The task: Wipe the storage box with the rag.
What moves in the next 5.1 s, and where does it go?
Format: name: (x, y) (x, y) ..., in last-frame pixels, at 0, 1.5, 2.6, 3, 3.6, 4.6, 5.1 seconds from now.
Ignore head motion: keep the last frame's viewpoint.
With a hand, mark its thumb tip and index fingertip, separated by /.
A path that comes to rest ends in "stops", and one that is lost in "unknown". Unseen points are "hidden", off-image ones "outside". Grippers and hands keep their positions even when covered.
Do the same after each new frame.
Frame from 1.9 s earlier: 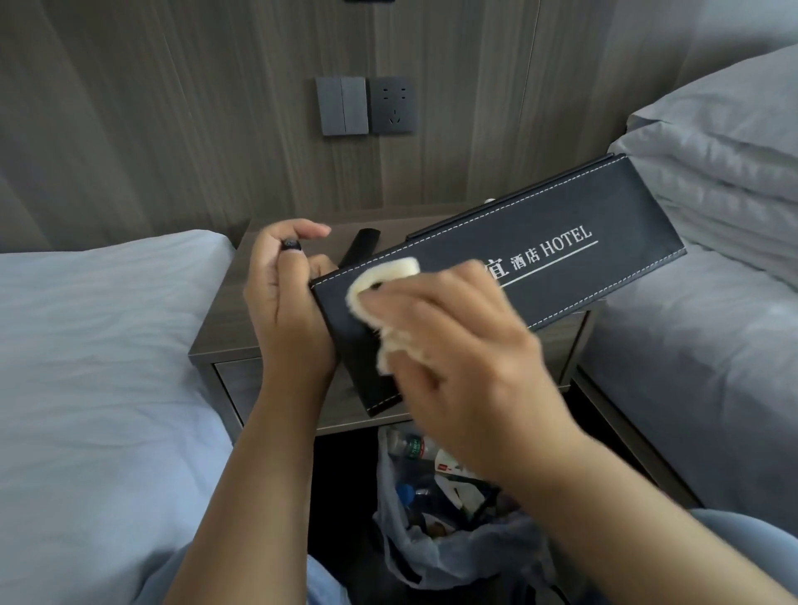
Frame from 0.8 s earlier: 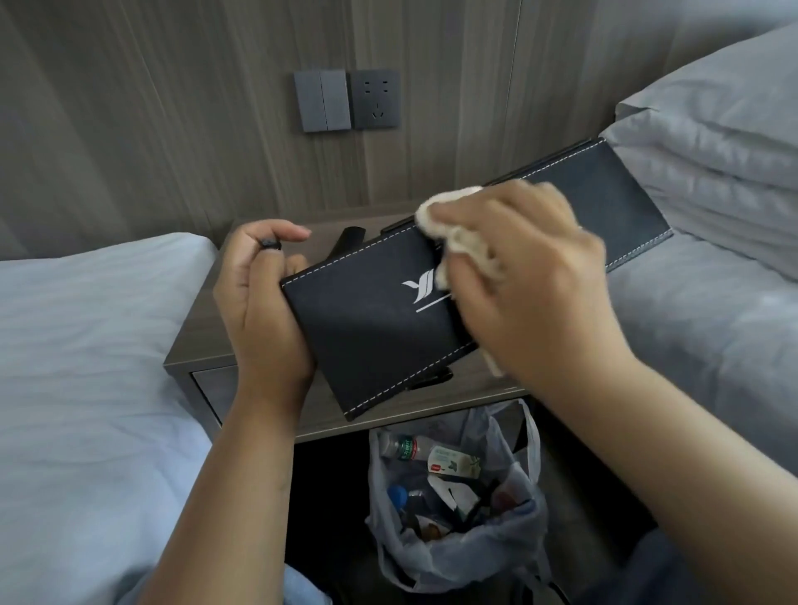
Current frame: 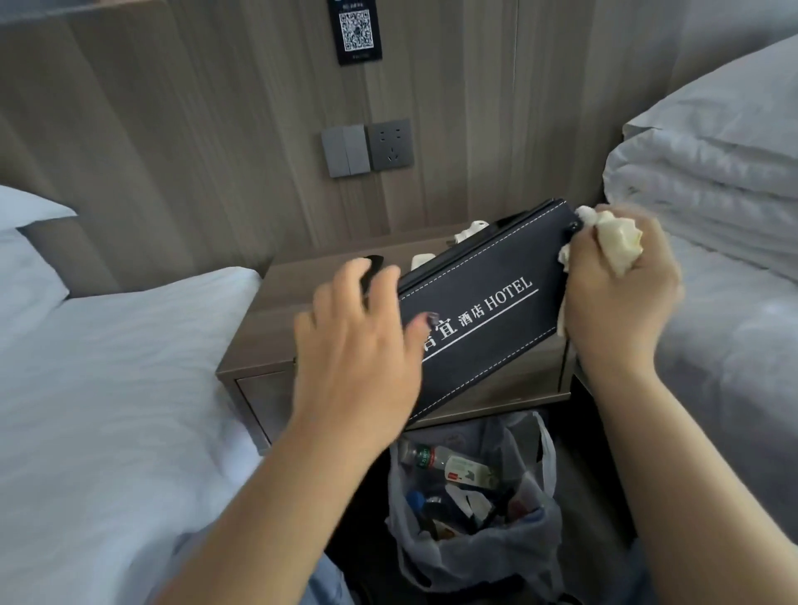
black leather storage box: (459, 312) (346, 329) (307, 299) (316, 299) (324, 302) (321, 300) (315, 303)
cream spotted rag: (605, 243) (512, 323) (357, 256) (293, 263) (282, 269) (310, 267) (333, 299)
left hand: (430, 317)/(385, 271) (329, 389)/(294, 309) (325, 324)/(262, 239) (323, 340)/(269, 267) (323, 342)/(273, 274) stops
right hand: (591, 221)/(593, 214) (506, 301)/(512, 263) (352, 248)/(349, 258) (299, 275)/(302, 278) (306, 282)/(298, 290) (330, 268)/(326, 275) (360, 295)/(319, 306)

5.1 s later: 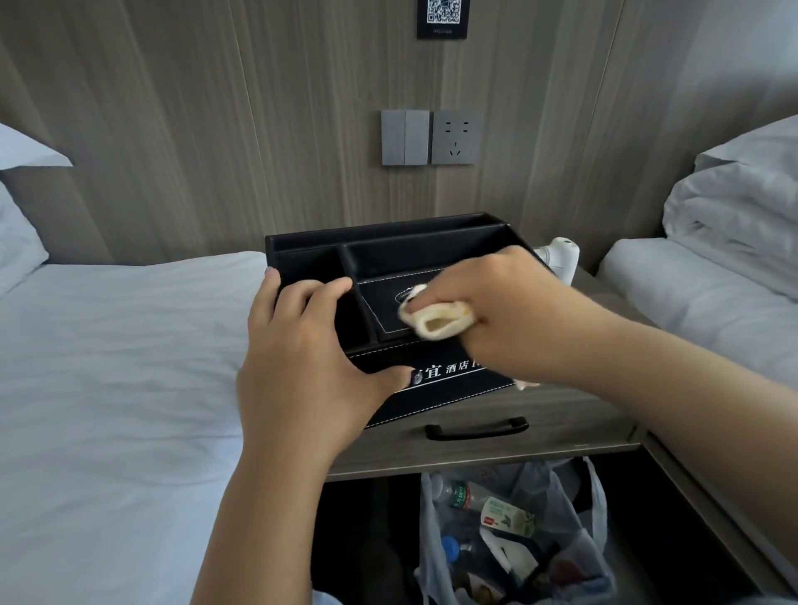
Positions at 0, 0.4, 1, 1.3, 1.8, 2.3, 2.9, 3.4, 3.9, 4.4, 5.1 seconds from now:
black leather storage box: (405, 318) (420, 311) (407, 310) (402, 318) (397, 318) (401, 319) (408, 323) (406, 322) (414, 317) (408, 319) (409, 321)
cream spotted rag: (439, 318) (589, 316) (574, 363) (505, 409) (530, 251) (537, 279) (526, 350) (531, 421) (493, 405) (535, 312) (548, 305)
left hand: (411, 370)/(350, 276) (438, 374)/(388, 289) (440, 281)/(424, 337) (423, 291)/(427, 295) (425, 308)/(439, 316) (406, 310)/(422, 318) (402, 315)/(422, 324) (404, 315)/(423, 323) (413, 315)/(430, 329) (415, 314)/(434, 324) (424, 311)/(440, 320)
right hand: (478, 318)/(417, 325) (586, 313)/(566, 271) (556, 347)/(552, 322) (502, 406)/(510, 350) (519, 257)/(513, 225) (525, 287)/(518, 259) (519, 363)/(511, 325) (530, 424)/(542, 370) (496, 403)/(503, 344) (524, 329)/(524, 277) (534, 324)/(530, 322)

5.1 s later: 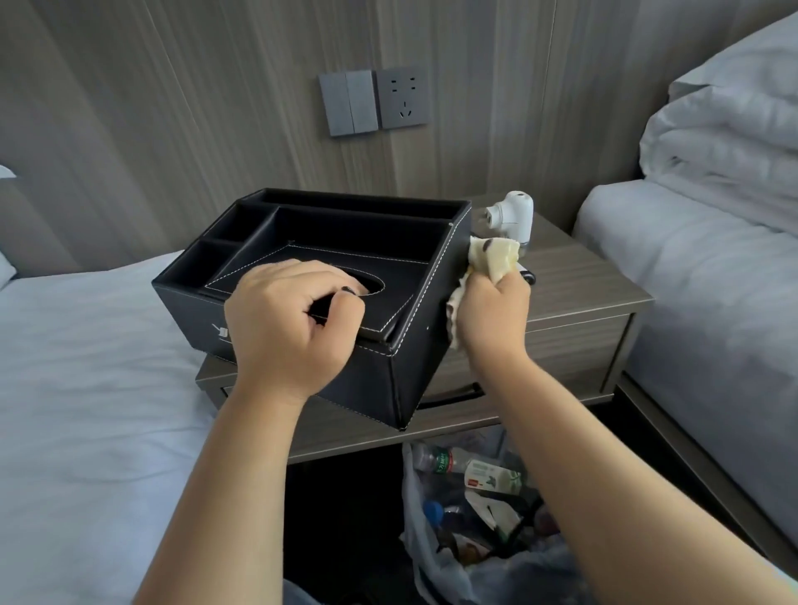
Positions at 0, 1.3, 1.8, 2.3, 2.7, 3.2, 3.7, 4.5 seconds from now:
black leather storage box: (327, 297) (275, 329) (307, 311) (290, 304) (279, 311) (285, 309) (290, 313) (283, 315)
cream spotted rag: (486, 264) (407, 411) (425, 362) (400, 280) (439, 186) (444, 236) (407, 334) (403, 288)
left hand: (338, 284)/(364, 293) (169, 337)/(201, 372) (264, 260)/(310, 276) (243, 253)/(309, 291) (232, 256)/(302, 294) (232, 270)/(295, 324) (232, 269)/(300, 297) (229, 272)/(292, 304)
right hand: (478, 286)/(467, 284) (401, 411)/(368, 373) (418, 346)/(421, 289) (391, 276)/(377, 235) (431, 198)/(415, 172) (440, 252)/(430, 245) (395, 343)/(373, 353) (386, 297)/(377, 283)

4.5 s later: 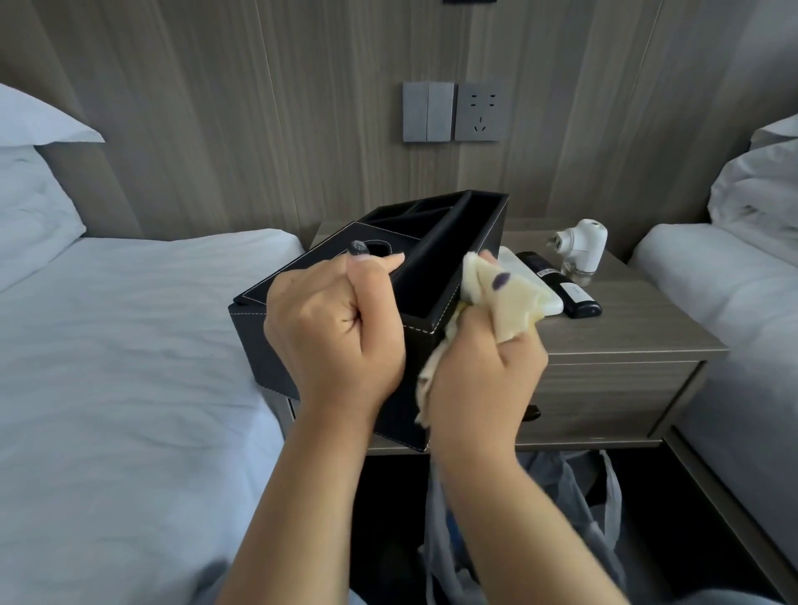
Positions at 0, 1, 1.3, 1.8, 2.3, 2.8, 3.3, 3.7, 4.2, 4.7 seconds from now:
black leather storage box: (378, 312) (366, 303) (362, 304) (393, 301) (407, 313) (395, 310) (410, 307) (415, 306) (416, 299) (408, 301)
cream spotted rag: (495, 303) (473, 296) (497, 226) (479, 236) (572, 236) (627, 318) (585, 269) (575, 278) (496, 361) (536, 310)
left hand: (337, 264)/(384, 302) (343, 249)/(383, 310) (351, 243)/(352, 325) (371, 243)/(374, 282) (273, 225)/(290, 279) (465, 236)/(458, 294) (428, 252)/(423, 294) (408, 255)/(395, 299) (391, 253)/(388, 295) (399, 252)/(387, 295)
right hand: (475, 309)/(470, 294) (460, 275)/(428, 279) (506, 224)/(473, 224) (517, 253)/(497, 242) (587, 250)/(533, 241) (616, 313)/(612, 283) (564, 250)/(535, 242) (565, 266)/(543, 254) (491, 352)/(523, 290) (528, 307)/(547, 252)

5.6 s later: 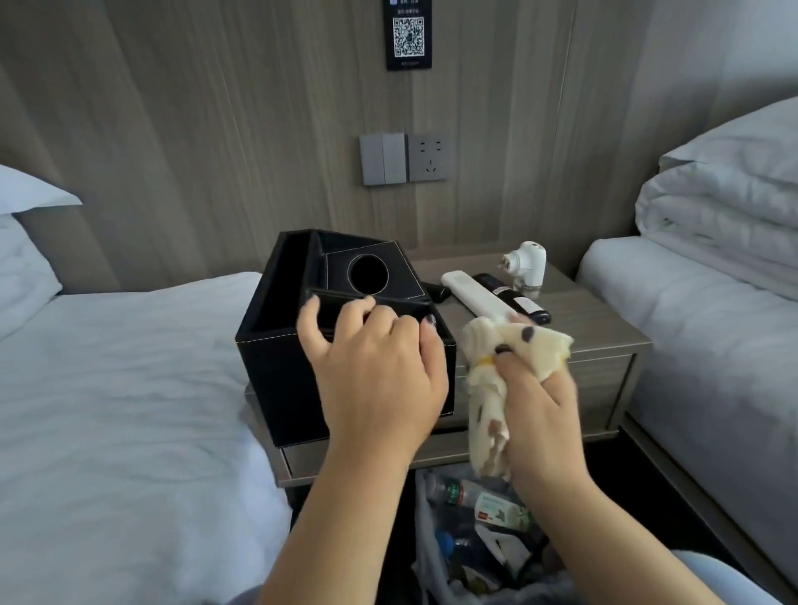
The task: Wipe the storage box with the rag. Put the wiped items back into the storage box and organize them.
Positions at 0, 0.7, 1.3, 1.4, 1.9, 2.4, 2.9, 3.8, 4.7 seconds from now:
black leather storage box: (343, 334) (317, 319) (314, 319) (314, 318) (319, 316) (334, 311) (361, 329) (350, 289) (360, 298)
cream spotted rag: (503, 368) (364, 284) (356, 285) (372, 264) (404, 291) (507, 337) (565, 324) (472, 262) (479, 244)
white remote control: (476, 297) (476, 297) (476, 297) (476, 297) (476, 297) (476, 297) (476, 297) (476, 297) (502, 287)
left hand: (413, 314)/(409, 349) (340, 322)/(334, 381) (349, 322)/(340, 379) (348, 322)/(338, 378) (343, 319)/(336, 374) (386, 313)/(384, 348) (468, 366)/(456, 294) (411, 293)/(395, 294) (379, 294)/(390, 297)
right hand: (500, 353)/(486, 336) (378, 293)/(352, 293) (374, 293)/(344, 300) (396, 270)/(366, 277) (411, 302)/(377, 301) (506, 329)/(484, 302) (586, 301)/(571, 280) (460, 259)/(450, 248) (521, 300)/(516, 278)

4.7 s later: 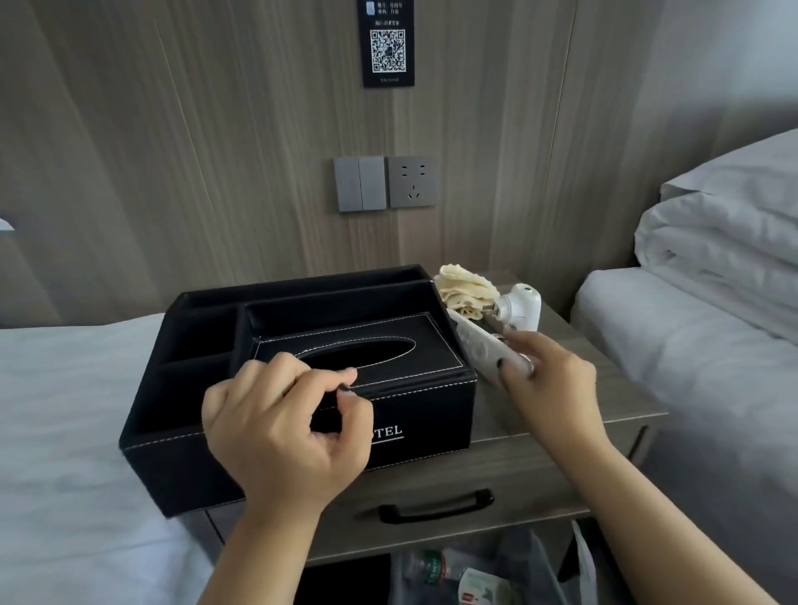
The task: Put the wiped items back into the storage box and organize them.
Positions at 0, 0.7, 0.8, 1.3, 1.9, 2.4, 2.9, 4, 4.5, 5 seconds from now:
black leather storage box: (303, 384) (301, 379) (301, 379) (306, 370) (329, 370) (337, 369) (296, 339) (305, 306) (323, 281) (326, 273)
white remote control: (489, 349) (367, 358) (332, 351) (178, 223) (194, 304) (145, 290) stops
black remote control: hidden hidden hidden hidden hidden hidden hidden (424, 288) (427, 296) (445, 307)
left hand: (331, 374)/(348, 373) (380, 340)/(344, 267) (361, 345)/(321, 265) (153, 314)/(136, 280) (216, 354)/(180, 322) (281, 417)/(264, 381) (269, 375)/(229, 302) (275, 335)/(250, 289) (302, 305)/(279, 268) (243, 288)/(201, 259)
right hand: (511, 360)/(505, 332) (405, 449)/(415, 372) (415, 407)/(421, 341) (234, 127)/(220, 110) (226, 278)/(207, 253) (341, 355)/(351, 281) (315, 363)/(321, 306) (416, 277)/(417, 284) (432, 314)/(423, 304) (416, 323)/(430, 322)

